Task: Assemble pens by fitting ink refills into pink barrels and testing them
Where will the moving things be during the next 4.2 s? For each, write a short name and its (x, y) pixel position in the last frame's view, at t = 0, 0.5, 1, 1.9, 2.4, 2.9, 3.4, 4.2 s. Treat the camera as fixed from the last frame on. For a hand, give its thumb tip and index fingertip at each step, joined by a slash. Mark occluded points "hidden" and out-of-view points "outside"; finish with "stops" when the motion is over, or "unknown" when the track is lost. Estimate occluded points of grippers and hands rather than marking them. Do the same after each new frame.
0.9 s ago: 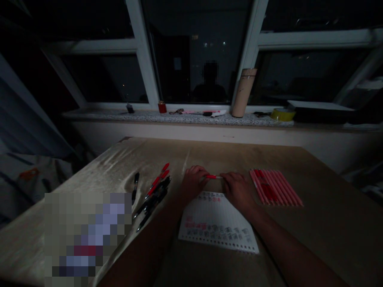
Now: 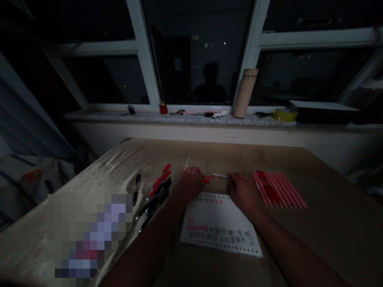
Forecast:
left hand: (205, 182)/(204, 179) (211, 180)/(209, 179) (203, 173)/(203, 177) (204, 172)/(202, 182) (202, 171)/(196, 183) (205, 175)/(203, 182) (202, 172)/(198, 182) (207, 176)/(206, 179)
right hand: (232, 183)/(228, 175) (226, 183)/(221, 179) (225, 180)/(222, 180) (230, 176)/(227, 179) (225, 182)/(224, 181) (225, 183)/(220, 180) (229, 182)/(225, 178) (232, 180)/(229, 180)

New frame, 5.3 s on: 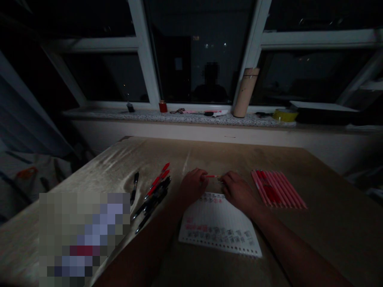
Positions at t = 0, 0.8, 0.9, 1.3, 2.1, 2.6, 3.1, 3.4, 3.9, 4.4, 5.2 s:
clear pen barrel with red grip: (221, 178) (221, 176) (221, 176) (224, 177) (225, 177) (226, 176) (228, 171) (221, 171) stops
small red pen part: hidden (219, 181) (219, 181) (220, 182) (220, 182) (220, 182) (220, 182) (220, 182) (219, 182) (214, 177) (206, 171)
left hand: (208, 178)/(207, 177) (207, 178)/(206, 176) (207, 178)/(206, 176) (207, 178)/(205, 176) (203, 176)/(203, 175) (195, 174)/(199, 172) (195, 178)/(198, 170) (197, 180)/(200, 172) (206, 177)/(208, 171) (216, 182)/(214, 182) (202, 171)/(203, 171)
right hand: (226, 186)/(222, 183) (230, 185)/(222, 179) (230, 185)/(222, 179) (236, 185)/(226, 176) (235, 181)/(229, 174) (235, 179)/(232, 176) (237, 176)/(232, 171) (226, 171)/(220, 171) (225, 180)/(223, 181) (223, 181)/(222, 182) (222, 176)/(219, 175)

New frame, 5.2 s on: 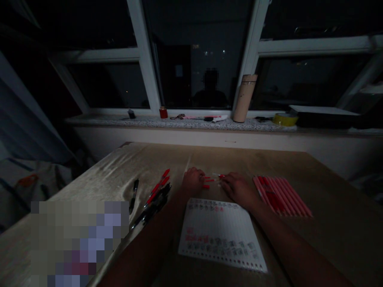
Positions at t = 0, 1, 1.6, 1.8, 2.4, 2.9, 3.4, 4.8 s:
left hand: (202, 177)/(204, 177) (191, 165)/(194, 166) (191, 165)/(196, 167) (191, 165)/(196, 167) (205, 178)/(207, 178) (205, 178)/(206, 180) (205, 178)/(205, 180) (214, 182)/(213, 182)
right hand: (224, 183)/(220, 182) (247, 168)/(242, 169) (247, 169)/(243, 170) (247, 169)/(242, 171) (224, 184)/(222, 185) stops

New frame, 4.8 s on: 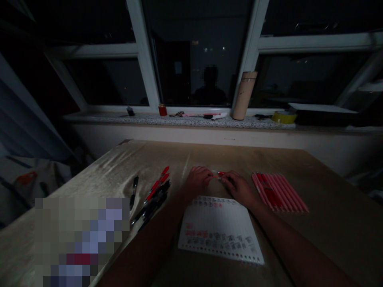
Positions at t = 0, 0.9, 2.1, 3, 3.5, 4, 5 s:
left hand: (213, 178)/(212, 179) (217, 182)/(214, 181) (212, 177)/(211, 177) (207, 173)/(207, 173) (209, 174)/(208, 173) (209, 175)/(210, 175) (205, 172)/(209, 170)
right hand: (224, 180)/(222, 181) (221, 182)/(219, 183) (230, 178)/(224, 175) (232, 173)/(230, 170) (231, 173)/(231, 169) (231, 173)/(230, 170) (228, 176)/(227, 171)

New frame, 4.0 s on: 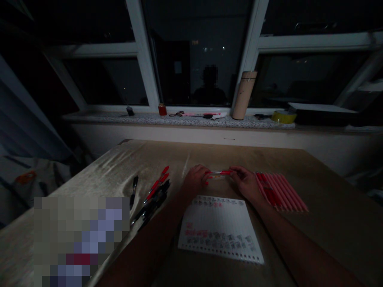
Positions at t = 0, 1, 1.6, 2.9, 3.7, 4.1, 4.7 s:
left hand: (209, 175)/(210, 174) (205, 171)/(209, 170) (207, 190)/(203, 191) (207, 189)/(208, 190) (205, 184)/(205, 186) (205, 180)/(205, 181) (206, 178)/(210, 178)

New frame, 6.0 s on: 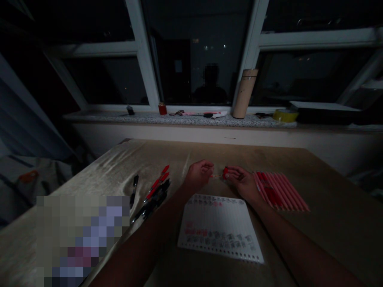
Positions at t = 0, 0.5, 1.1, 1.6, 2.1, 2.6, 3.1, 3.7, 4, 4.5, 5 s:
clear pen barrel with red grip: (226, 171) (217, 176) (209, 174) (208, 174) (211, 176) stops
red ink refill: hidden hidden hidden (213, 163) (222, 146) (216, 158) (216, 161) stops
right hand: (226, 176)/(227, 169) (221, 180)/(221, 175) (213, 175)/(213, 175) (217, 167)/(215, 166) (219, 152)/(220, 145) (214, 165)/(215, 162) (215, 167)/(218, 169) (215, 164)/(219, 167) (214, 164)/(221, 168) (215, 164)/(218, 167) (226, 178)/(222, 179)

